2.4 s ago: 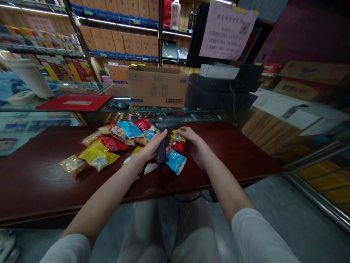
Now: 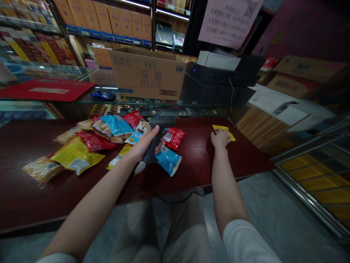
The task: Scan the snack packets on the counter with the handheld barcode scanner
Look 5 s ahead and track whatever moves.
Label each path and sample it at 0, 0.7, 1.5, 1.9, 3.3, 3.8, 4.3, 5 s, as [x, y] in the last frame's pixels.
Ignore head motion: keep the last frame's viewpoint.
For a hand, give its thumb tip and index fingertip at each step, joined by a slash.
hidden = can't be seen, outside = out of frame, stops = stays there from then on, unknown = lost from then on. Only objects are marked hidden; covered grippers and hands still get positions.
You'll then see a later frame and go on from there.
black handheld barcode scanner: [155, 137] [153, 136] [162, 140] [162, 141] [148, 131] [162, 146] [155, 134] [157, 136]
red snack packet: [173, 137] [176, 137] [187, 130] [190, 129] [219, 133] stops
blue snack packet: [169, 160] [169, 160] [169, 160] [169, 160] [169, 160] [173, 158] [170, 142] [183, 128]
left hand: [162, 124]/[163, 136] [160, 122]/[159, 134] [167, 130]/[168, 141] [168, 131]/[168, 141] [152, 119]/[156, 129] [172, 136]/[168, 146] [159, 121]/[160, 135] [161, 126]/[162, 139]
right hand: [214, 132]/[215, 130] [181, 137]/[187, 132] [190, 129]/[194, 124] [194, 127]/[198, 123] [177, 140]/[179, 139] [181, 135]/[183, 135] [175, 144]/[177, 137] [184, 132]/[190, 125]

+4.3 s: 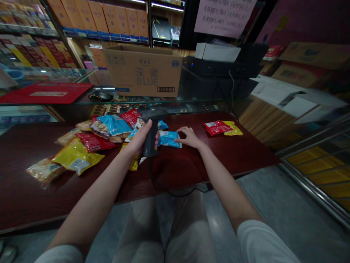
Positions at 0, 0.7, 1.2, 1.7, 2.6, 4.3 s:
black handheld barcode scanner: [152, 131] [154, 133] [157, 134] [153, 132] [157, 129] [162, 136]
blue snack packet: [170, 139] [181, 124] [180, 125] [193, 119] [204, 128] [204, 128]
small yellow snack packet: hidden hidden hidden hidden [173, 139] [182, 120]
blue and white snack packet: [135, 131] [135, 131] [135, 131] [135, 131] [164, 135] hidden
left hand: [155, 118]/[158, 132] [157, 123]/[160, 137] [157, 122]/[162, 135] [153, 119]/[158, 135] [157, 116]/[163, 131] [167, 127]/[168, 137]
right hand: [175, 141]/[177, 133] [184, 129]/[189, 121] [183, 130]/[188, 121] [195, 124]/[203, 114] [176, 130]/[176, 124] [178, 129]/[183, 122]

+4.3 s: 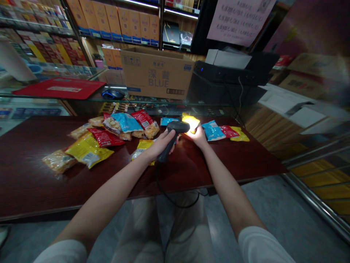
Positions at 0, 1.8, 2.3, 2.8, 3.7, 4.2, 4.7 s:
black handheld barcode scanner: [172, 137] [152, 126] [157, 129] [158, 131] [162, 130] [164, 131] [159, 130]
small yellow snack packet: [190, 123] [225, 129] stops
blue and white snack packet: hidden [168, 139] [188, 123] [189, 122] [191, 119] [187, 121] [218, 121]
left hand: [178, 128]/[177, 138] [152, 111]/[161, 126] [158, 116]/[165, 130] [161, 118]/[168, 133] [165, 120]/[170, 134] [167, 122]/[171, 134] [161, 118]/[169, 133]
right hand: [185, 131]/[190, 125] [177, 136]/[179, 136] [196, 123]/[200, 123] unknown

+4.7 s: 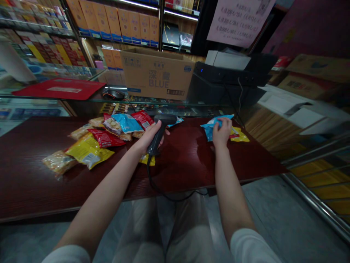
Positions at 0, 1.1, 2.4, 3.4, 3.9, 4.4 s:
black handheld barcode scanner: [160, 130] [154, 127] [164, 134] [167, 136] [161, 134] [173, 129]
blue and white snack packet: [219, 122] [225, 125] [228, 127] stops
small blue snack packet: [177, 121] [177, 121] hidden [184, 126] [207, 125] [197, 127]
left hand: [162, 118]/[169, 134] [154, 113]/[163, 125] [165, 121]/[172, 136] [171, 126]/[176, 138] [163, 121]/[171, 134] [178, 116]/[184, 126]
right hand: [217, 124]/[215, 120] [220, 129]/[220, 126] unknown

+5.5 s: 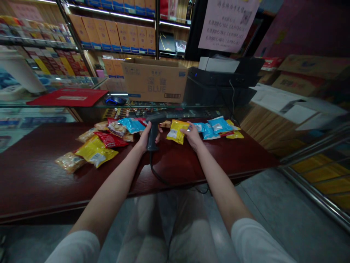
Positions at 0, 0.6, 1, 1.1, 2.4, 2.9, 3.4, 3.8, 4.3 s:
black handheld barcode scanner: [154, 129] [163, 134] [162, 134] [162, 134] [152, 127] [155, 129] [159, 131] [161, 132] [155, 128]
yellow snack packet: [178, 131] [186, 124] [187, 124] [192, 122] [215, 138] stops
small clear-wrapped pastry: [165, 124] [165, 124] [165, 124] [165, 124] [165, 124] [173, 121] [178, 123] [179, 123] [209, 123]
left hand: [151, 119]/[162, 132] [164, 125]/[171, 134] unknown
right hand: [180, 130]/[185, 124] [187, 124]/[190, 121] [189, 123]/[193, 118] [195, 121]/[201, 115] [177, 129]/[178, 122] [175, 128]/[179, 122] [177, 128]/[183, 124] [178, 128]/[183, 123] [208, 126]/[214, 121]

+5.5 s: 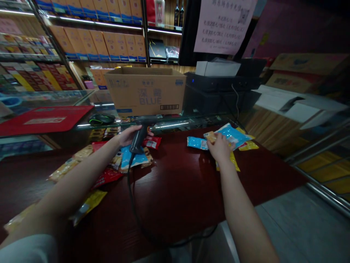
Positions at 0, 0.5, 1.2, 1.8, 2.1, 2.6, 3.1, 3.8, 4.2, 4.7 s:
black handheld barcode scanner: [141, 134] [156, 135] [147, 161] [146, 156] [173, 159] [174, 164] [166, 159] [146, 154] [145, 154] [155, 158]
red snack packet: [153, 142] [153, 142] [175, 145] [189, 132] [201, 128] [198, 130] [208, 131] [224, 140] stops
blue snack packet with clear end: [131, 157] [131, 157] [131, 157] [131, 157] [131, 157] [131, 157] [131, 157] [161, 147] [172, 146] [188, 137]
large yellow snack packet: [89, 205] [113, 210] [124, 230] [117, 214] stops
left hand: [143, 126]/[151, 129] [158, 126]/[164, 132] [152, 150]/[158, 155] [150, 145]/[156, 150] [182, 149]/[180, 155] [181, 154]/[181, 157] [172, 148]/[174, 152] [152, 142]/[154, 147] [151, 142]/[153, 148] [160, 145]/[164, 149]
right hand: [209, 140]/[214, 135] [205, 138]/[211, 131] [176, 153]/[181, 139] [188, 140]/[189, 136] [196, 137]/[198, 129] [197, 139]/[195, 131] [209, 136]/[213, 128] [168, 152]/[172, 151] [183, 144]/[184, 144] [196, 141]/[198, 137]

